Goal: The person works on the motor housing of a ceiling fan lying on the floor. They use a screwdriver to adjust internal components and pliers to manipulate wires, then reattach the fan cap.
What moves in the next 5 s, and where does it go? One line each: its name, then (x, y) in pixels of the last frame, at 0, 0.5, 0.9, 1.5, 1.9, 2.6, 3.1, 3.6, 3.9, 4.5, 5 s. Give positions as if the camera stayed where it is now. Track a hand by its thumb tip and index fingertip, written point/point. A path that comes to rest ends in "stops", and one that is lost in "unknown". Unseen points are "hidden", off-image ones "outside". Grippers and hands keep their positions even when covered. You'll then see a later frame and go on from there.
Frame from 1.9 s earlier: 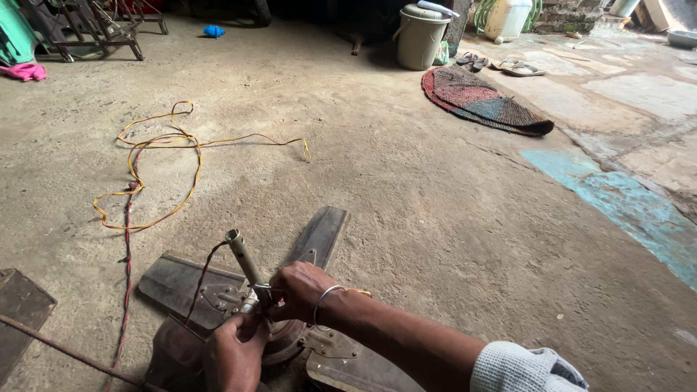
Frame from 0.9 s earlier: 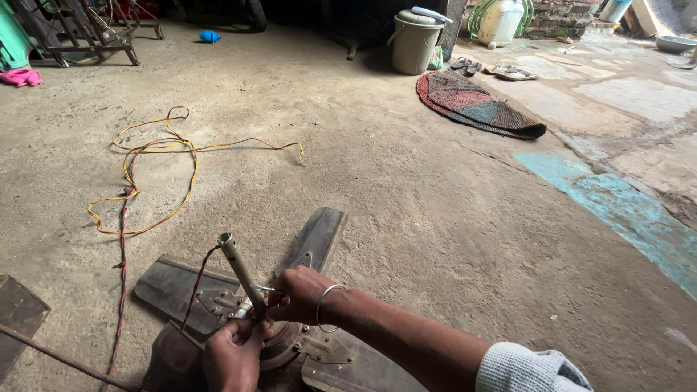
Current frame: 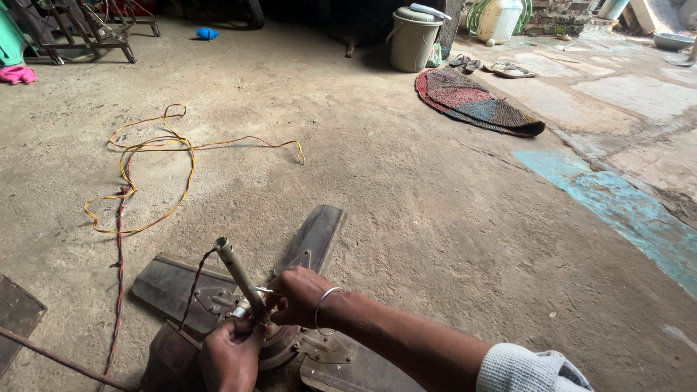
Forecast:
yellow-handled screwdriver: (305, 297) (321, 309) (330, 309) (330, 311) (314, 311) (292, 305) (314, 293) (295, 302) (286, 302) (310, 327) (309, 337)
right hand: (275, 315)/(269, 309) (268, 321)/(267, 306) (262, 327)/(269, 306) (263, 319)/(265, 306) (265, 318)/(267, 308) (268, 316)/(264, 310) (287, 265)/(287, 254) (281, 279)/(278, 280) (270, 293)/(277, 301) (307, 328)/(304, 330) (302, 339)/(298, 336)

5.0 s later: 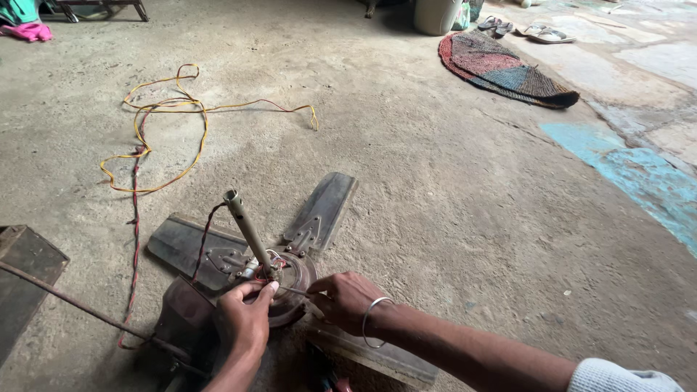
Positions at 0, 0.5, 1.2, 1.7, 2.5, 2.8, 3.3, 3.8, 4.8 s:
yellow-handled screwdriver: (321, 298) (323, 294) (323, 296) (321, 293) (323, 292) (320, 294) (312, 298) (320, 323) (313, 302)
left hand: (273, 288)/(268, 290) (275, 287)/(271, 287) (273, 288)/(270, 289) (270, 288)/(267, 288) (274, 284)/(270, 284) (274, 284)/(271, 287) (274, 284)/(271, 284) (270, 291)/(271, 290) (255, 313)/(249, 308)
right hand: (314, 300)/(310, 298) (317, 294)/(312, 292) (319, 296)/(313, 294) (319, 295)/(311, 293) (312, 291)/(312, 298) (309, 299)/(318, 289) (303, 295)/(317, 315) (301, 309)/(305, 310) (265, 329)/(265, 315)

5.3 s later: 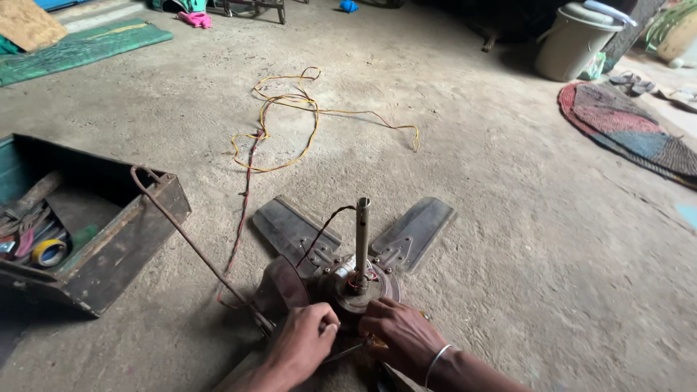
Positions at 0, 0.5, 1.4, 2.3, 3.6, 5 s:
yellow-handled screwdriver: (365, 344) (379, 336) stops
maroon fan cap: (281, 285) (281, 285) (293, 278) (309, 196) (364, 217) (358, 222)
red and black twisted wire: (319, 233) (319, 230) (316, 248) (271, 214) (299, 198) (281, 251)
left hand: (336, 324)/(332, 324) (311, 264)/(311, 268) (297, 309)/(271, 246) (283, 216)/(278, 199) (292, 210)/(292, 207) (377, 299)/(401, 271)
right hand: (368, 350)/(366, 335) (322, 251)/(333, 242) (333, 241)/(324, 230) (334, 198)/(316, 181) (352, 240)/(372, 194) (400, 283)/(401, 258)

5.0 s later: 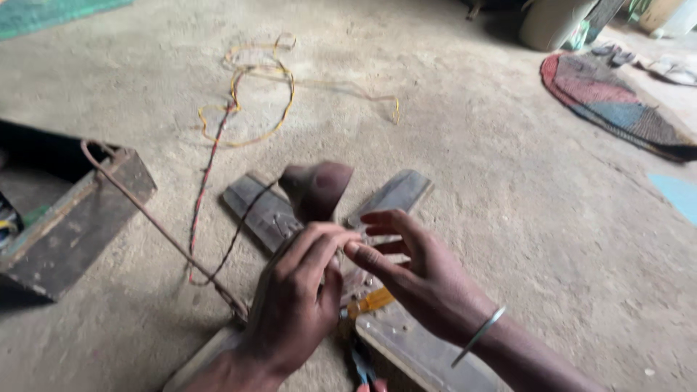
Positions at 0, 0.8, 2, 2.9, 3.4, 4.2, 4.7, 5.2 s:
red-handled pliers: (365, 376) (365, 376) outside (375, 252) (349, 234) (351, 238) (355, 244) (358, 243)
left hand: (333, 263)/(356, 234) (361, 323)/(373, 305) (357, 341)/(348, 343) (314, 260)/(309, 258) (326, 242)/(324, 233) (330, 238)/(325, 232) (338, 230)/(335, 233) (342, 231)/(335, 228)
right hand: (355, 246)/(363, 223) (377, 327)/(372, 311) (372, 375)/outside (359, 251)/(366, 249) (339, 235)/(345, 230) (339, 249)/(348, 240) (342, 252)/(350, 237) (345, 251)/(356, 239)

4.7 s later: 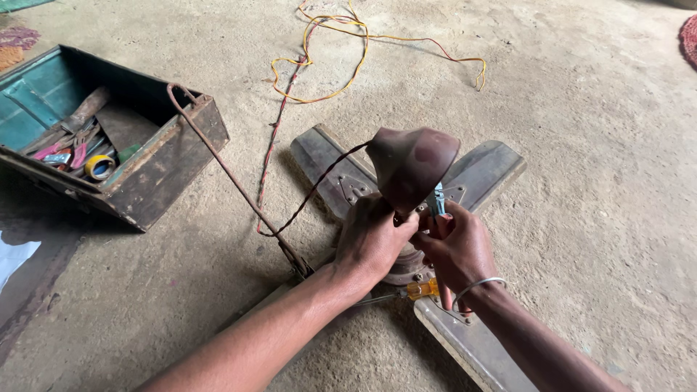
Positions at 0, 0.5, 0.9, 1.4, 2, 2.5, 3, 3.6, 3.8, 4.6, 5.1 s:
red-handled pliers: (441, 237) (443, 235) (446, 236) (447, 227) (449, 225) (444, 222) (440, 222) (440, 222) (437, 222) stops
right hand: (413, 237)/(423, 221) (416, 236)/(430, 225) (415, 231)/(427, 224) (410, 235)/(431, 222) (418, 237)/(428, 223) (423, 227)/(429, 219) (419, 230)/(429, 218) (415, 232)/(432, 217) (422, 233)/(431, 215) (417, 233)/(432, 216) (416, 233)/(431, 211)

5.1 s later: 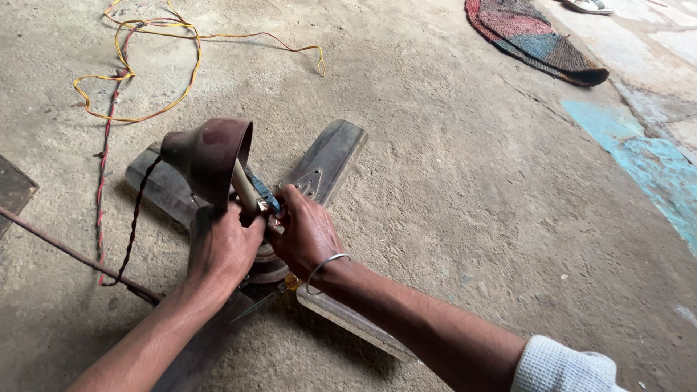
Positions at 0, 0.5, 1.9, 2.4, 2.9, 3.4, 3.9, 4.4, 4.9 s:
red-handled pliers: (281, 216) (280, 216) (282, 222) (281, 222) (283, 221) (295, 234) (320, 244) (326, 231) (320, 249)
left hand: (258, 219)/(252, 222) (260, 218)/(252, 221) (258, 222)/(250, 222) (260, 222)/(250, 225) (255, 222)/(249, 225) (260, 215)/(238, 218) (259, 219)/(242, 220) (259, 219)/(241, 228) (260, 221)/(244, 228)
right hand: (269, 228)/(277, 203) (272, 233)/(278, 208) (273, 231)/(275, 205) (274, 227)/(275, 205) (275, 228)/(278, 206) (286, 249)/(288, 240) (325, 254)/(321, 251) (323, 242)/(319, 217) (300, 264)/(307, 270)

